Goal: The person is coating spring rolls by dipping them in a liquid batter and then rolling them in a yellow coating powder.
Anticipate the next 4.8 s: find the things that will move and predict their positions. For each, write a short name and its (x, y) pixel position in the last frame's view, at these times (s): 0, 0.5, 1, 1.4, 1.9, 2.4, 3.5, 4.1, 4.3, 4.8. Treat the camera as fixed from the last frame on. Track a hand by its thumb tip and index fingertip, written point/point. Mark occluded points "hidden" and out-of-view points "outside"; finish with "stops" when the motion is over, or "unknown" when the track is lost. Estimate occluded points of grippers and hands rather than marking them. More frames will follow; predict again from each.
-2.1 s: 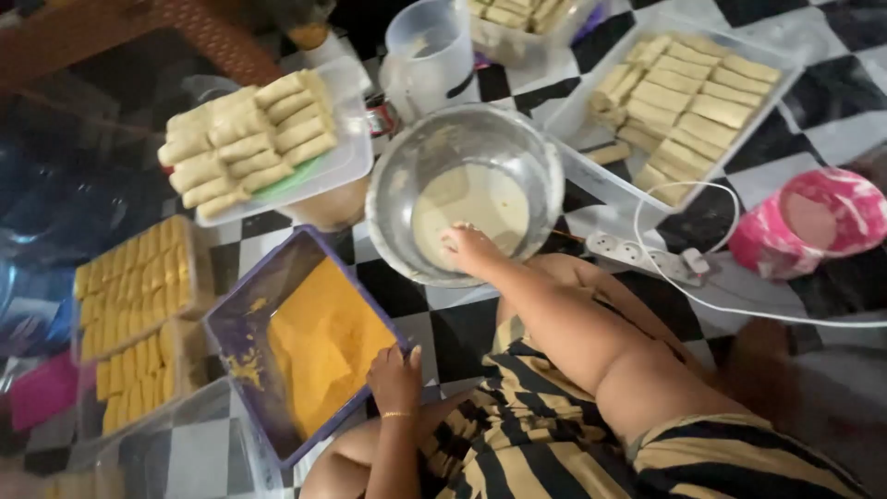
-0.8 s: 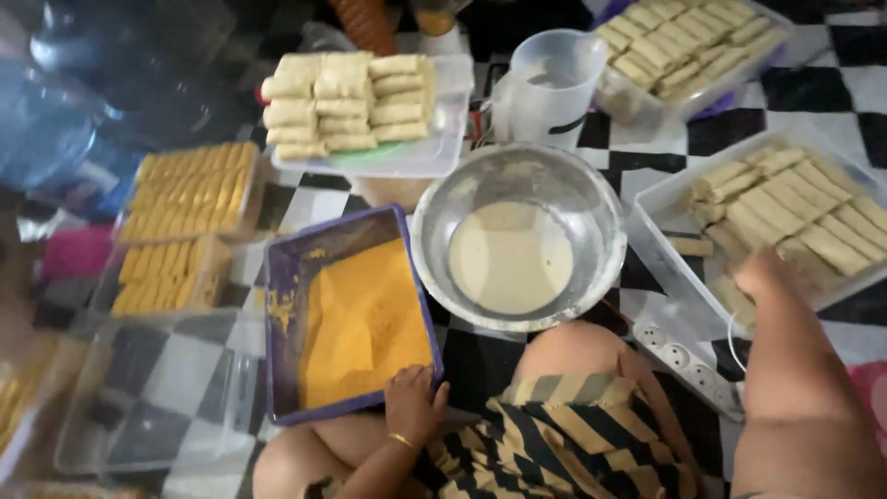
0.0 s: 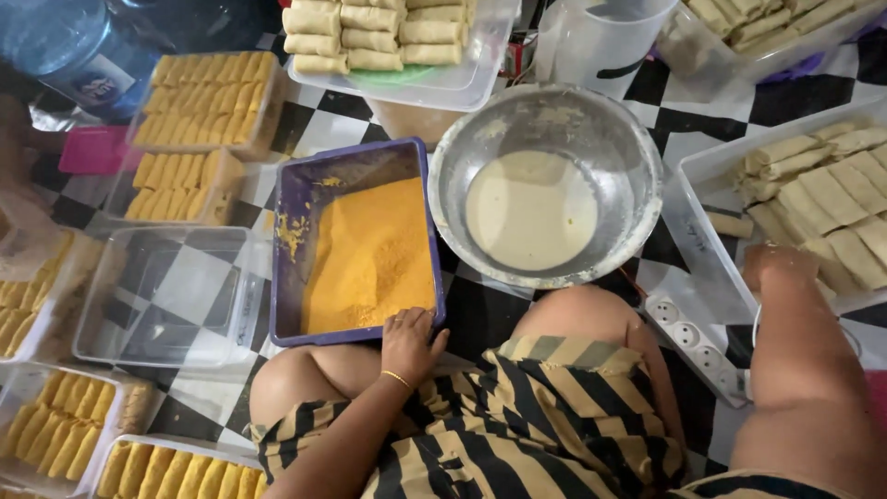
spring roll: hidden hidden hidden hidden (538, 199) (520, 208) (533, 205) (427, 263) (414, 283) (423, 291)
left hand: (445, 332)/(432, 311) (450, 331)/(441, 311) (457, 331)/(443, 313) (451, 334)/(438, 321) (393, 258)/(374, 246) (403, 268)/(384, 253) (403, 270)/(386, 258) (396, 259)/(382, 262) (392, 242)/(395, 263) (415, 267)/(415, 278)
right hand: (751, 283)/(753, 265) (758, 261)/(771, 273) (674, 146)/(717, 129) (538, 234)/(538, 210) (531, 210)/(539, 200) (506, 206)/(514, 198) (518, 199)/(526, 198) (417, 268)/(400, 257) (442, 227)/(431, 222) (560, 221)/(573, 203)

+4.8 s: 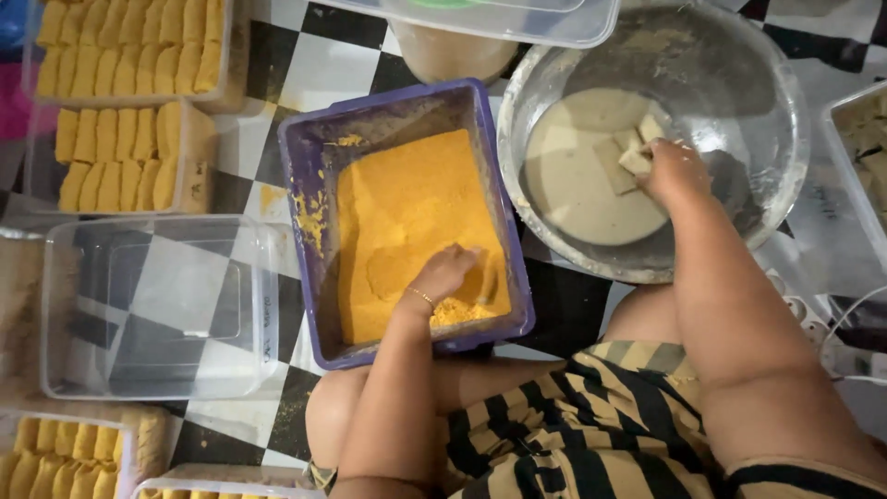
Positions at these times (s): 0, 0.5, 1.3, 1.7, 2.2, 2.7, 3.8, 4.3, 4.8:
spring roll: (482, 279) (483, 270) (475, 202) stops
spring roll: (636, 162) (596, 172) (505, 254) (467, 253) (468, 263) (439, 220) (406, 183) stops
spring roll: hidden hidden (618, 170) (619, 159) (620, 150) (644, 124) (477, 264) (437, 208) (431, 204)
spring roll: hidden hidden (639, 161) hidden hidden hidden (619, 142) (652, 106) (477, 276)
left hand: (480, 257)/(471, 265) (492, 291)/(482, 272) (442, 217)/(434, 211) (490, 268)/(462, 268) (458, 241)/(447, 244) (453, 235)/(437, 237) (471, 243)/(459, 251) (450, 230)/(418, 222) (489, 297)/(466, 275)
right hand: (630, 175)/(646, 150) (586, 188)/(592, 173) (515, 276)/(484, 249) (609, 160)/(605, 142) (601, 174)/(613, 151) (625, 130)/(637, 108) (619, 157)/(631, 133) (635, 129)/(669, 62) (583, 148)/(573, 135)

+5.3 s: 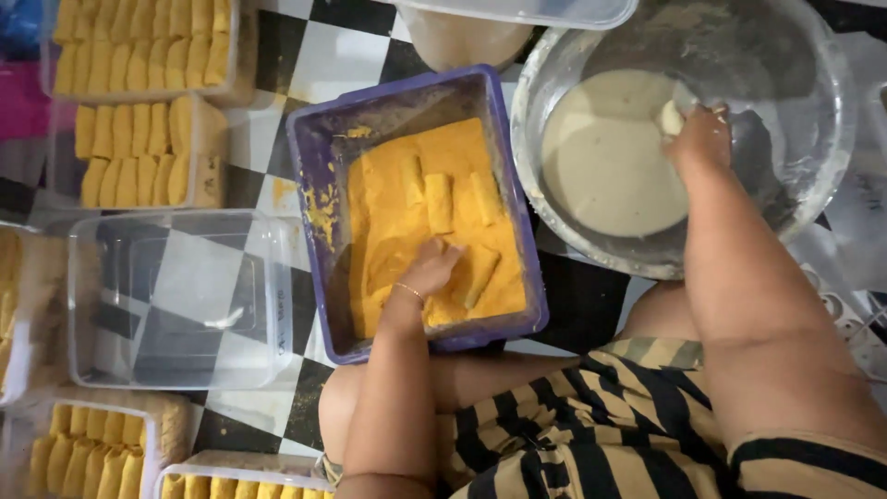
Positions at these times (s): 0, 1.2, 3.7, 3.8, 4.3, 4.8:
spring roll: (672, 118) (490, 267) (446, 168) stops
spring roll: hidden hidden outside outside (649, 142) (633, 125)
left hand: (462, 245)/(447, 261) (499, 295)/(471, 258) (425, 222)/(412, 212) (425, 217)/(414, 210) (423, 212)/(408, 202) (434, 210)/(422, 198)
right hand: (663, 142)/(685, 119) (551, 169)/(545, 169) outside outside (680, 109)/(682, 89) (627, 154)/(635, 125)

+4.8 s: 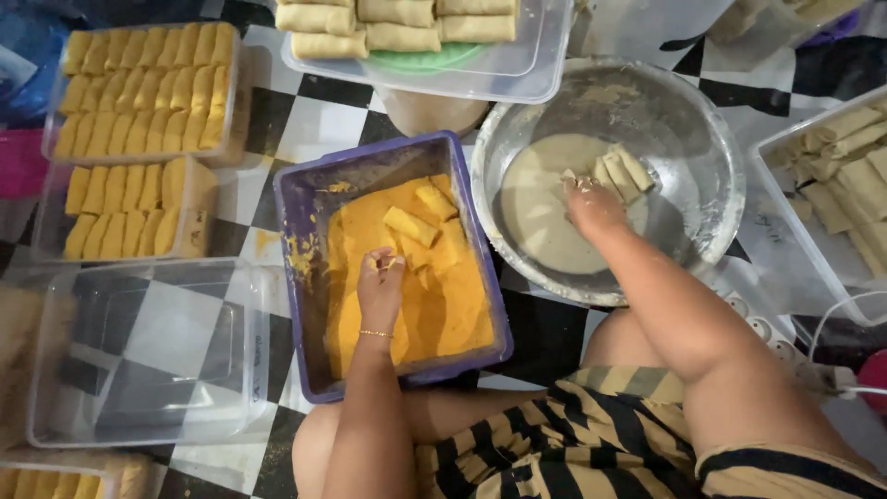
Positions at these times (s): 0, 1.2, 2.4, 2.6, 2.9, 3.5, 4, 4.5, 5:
spring roll: (572, 186) (594, 181) (488, 260) (459, 310) (447, 293) (449, 298) (440, 208) stops
spring roll: (592, 190) (592, 190) (592, 190) (592, 190) (571, 177) (584, 175) (608, 164) (452, 288) (456, 301)
left hand: (401, 262)/(390, 252) (418, 271)/(411, 263) (457, 321)/(428, 308) (450, 281)/(441, 289) (454, 309)/(437, 287) (459, 313)/(447, 288) (436, 300)/(405, 290) (461, 297)/(438, 299) (441, 285)/(428, 289)
right hand: (570, 210)/(574, 186) (595, 157)/(576, 170) (494, 291)/(475, 261) (473, 285)/(457, 277) (566, 182)/(570, 165) (592, 165)/(591, 163) (605, 170)/(601, 144) (509, 219)/(504, 213) (593, 189)/(600, 170)

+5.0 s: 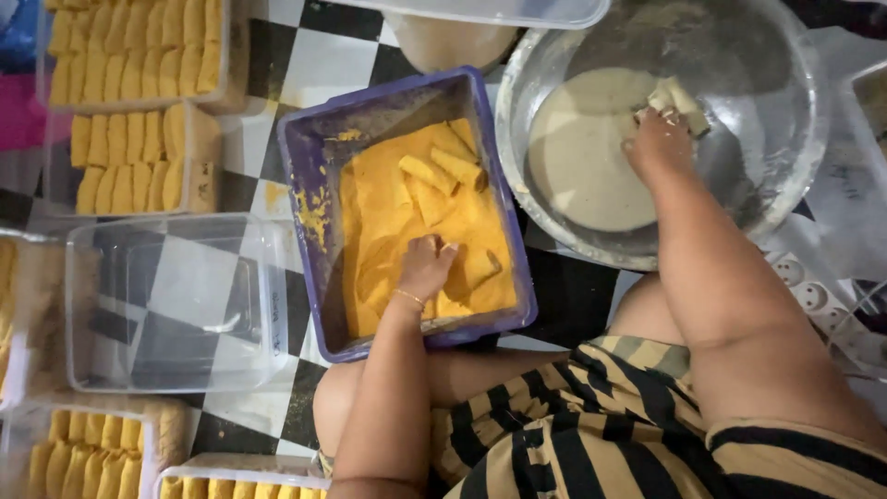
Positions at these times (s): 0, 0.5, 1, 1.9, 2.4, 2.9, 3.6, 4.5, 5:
spring roll: (478, 266) (480, 264) (393, 211) (368, 203) stops
spring roll: (646, 118) (639, 120) (674, 104) (463, 250) (482, 253) (489, 263) (384, 194) stops
spring roll: (664, 101) (664, 101) (666, 102) (669, 102) (650, 119) (669, 122) (481, 268) (488, 269) (483, 228)
spring roll: (687, 107) (687, 107) (687, 107) (687, 107) (687, 107) (687, 107) (687, 107) (662, 109) (707, 84)
left hand: (462, 247)/(448, 251) (498, 286)/(473, 274) (414, 236)/(399, 230) (488, 273)/(463, 251) (468, 248)/(465, 234) (483, 285)/(478, 272) (470, 256)/(454, 266) (484, 247)/(470, 232) (484, 236)/(469, 228)
right hand: (636, 139)/(646, 117) (635, 129)/(654, 114) (688, 62)/(661, 81) (654, 119)/(666, 100) (645, 133)/(659, 114) (667, 95)/(670, 94) (500, 220)/(498, 211) (659, 124)/(667, 108) (679, 79)/(698, 74)

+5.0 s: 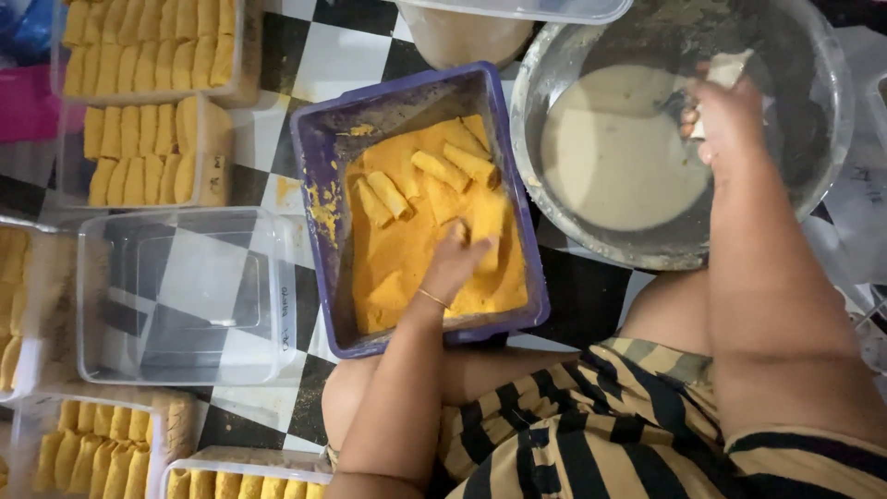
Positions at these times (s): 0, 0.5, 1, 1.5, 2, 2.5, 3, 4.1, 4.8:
spring roll: (488, 229) (464, 177) stops
spring roll: (718, 86) (495, 285) (488, 259) (488, 263) (460, 289) hidden hidden hidden hidden
left hand: (489, 237)/(474, 228) (480, 244)/(473, 260) (457, 243)/(449, 242) (502, 269)/(478, 265) (469, 296)/(460, 287) (456, 263)/(437, 255) (463, 280)/(449, 272) (465, 276)/(454, 280) (484, 271)/(471, 281)
right hand: (689, 81)/(708, 76) (508, 272)/(499, 265) (656, 136)/(655, 132) (653, 139)/(652, 142) (648, 147)/(649, 146) (658, 127)/(667, 101) outside outside outside

